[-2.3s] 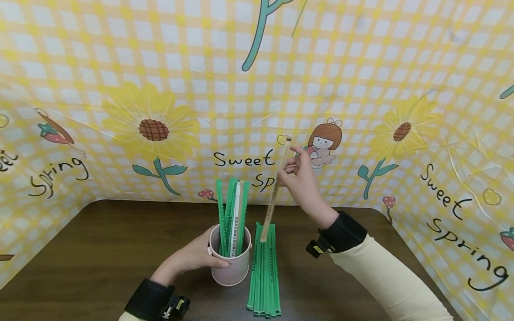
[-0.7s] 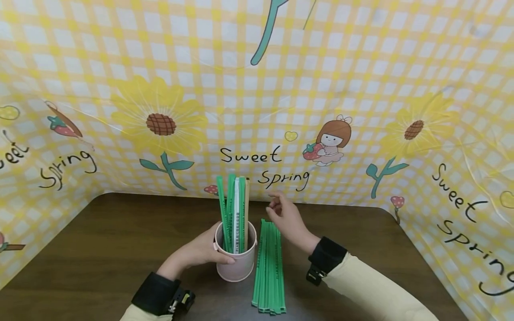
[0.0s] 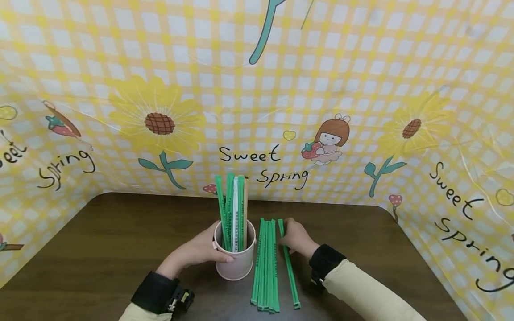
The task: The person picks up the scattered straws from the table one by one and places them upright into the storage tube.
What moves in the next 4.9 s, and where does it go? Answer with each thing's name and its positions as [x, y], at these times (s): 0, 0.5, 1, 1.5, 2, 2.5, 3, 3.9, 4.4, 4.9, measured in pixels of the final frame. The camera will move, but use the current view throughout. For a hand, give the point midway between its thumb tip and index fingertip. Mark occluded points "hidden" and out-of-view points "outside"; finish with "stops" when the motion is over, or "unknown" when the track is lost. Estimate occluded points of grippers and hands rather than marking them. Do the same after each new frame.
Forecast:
green wrapped straw: [289, 264] [286, 189] [257, 196] [249, 210] [244, 213] [244, 212] [244, 212] [244, 212] hidden hidden
green wrapped straw: hidden hidden hidden hidden hidden [276, 265] [286, 265] [283, 182] [245, 209] [244, 212]
right hand: [275, 230] [281, 169] [252, 176] [242, 195] [237, 201] [265, 216] [268, 234] [280, 162] [240, 192] [241, 205]

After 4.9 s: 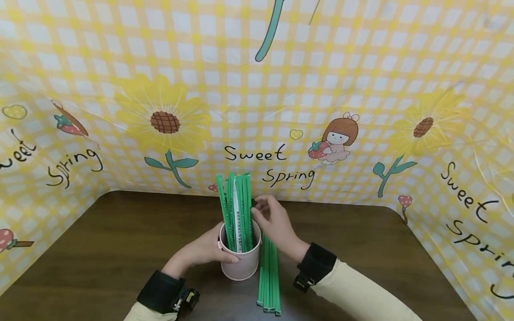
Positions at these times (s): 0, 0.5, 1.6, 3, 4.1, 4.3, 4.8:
green wrapped straw: hidden [274, 265] hidden [248, 215] stops
green wrapped straw: hidden hidden [271, 269] [271, 269] [279, 266] [282, 266] [292, 266]
right hand: [247, 205] [268, 235] unknown

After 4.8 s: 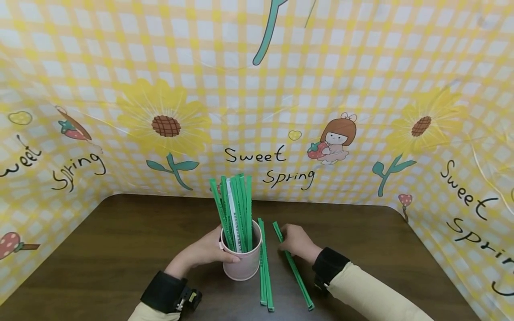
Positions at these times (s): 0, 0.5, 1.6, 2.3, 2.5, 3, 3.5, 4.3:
green wrapped straw: [293, 266] [282, 180] [257, 202] [250, 211] stops
right hand: [272, 236] [278, 160] [254, 181] [243, 196] [243, 198] [242, 202] [244, 203] [259, 224]

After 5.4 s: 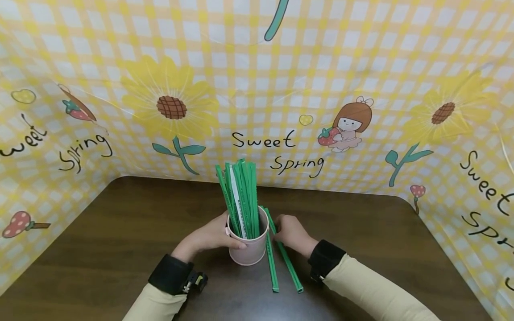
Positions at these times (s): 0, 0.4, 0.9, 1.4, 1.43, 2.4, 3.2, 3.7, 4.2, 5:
green wrapped straw: [284, 250] [287, 245] [285, 219] [287, 198] [287, 197] [273, 161] [251, 198] [253, 200] stops
right hand: [267, 233] [270, 225] [274, 201] [278, 183] [279, 182] [266, 153] [243, 192] [240, 201] [264, 196] [261, 233]

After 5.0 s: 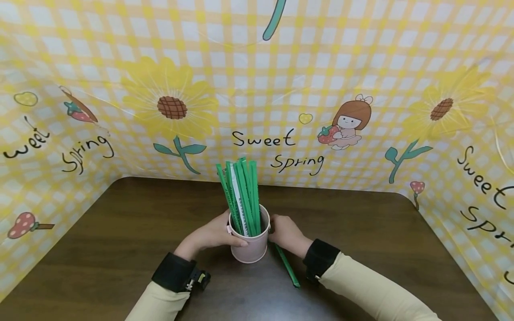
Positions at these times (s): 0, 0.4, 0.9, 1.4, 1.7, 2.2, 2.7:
green wrapped straw: [280, 251] [286, 238] [290, 219] [289, 198] [292, 180] [279, 157] [249, 193]
right hand: [262, 231] [269, 221] [279, 203] [283, 185] [285, 170] [273, 155] [245, 187]

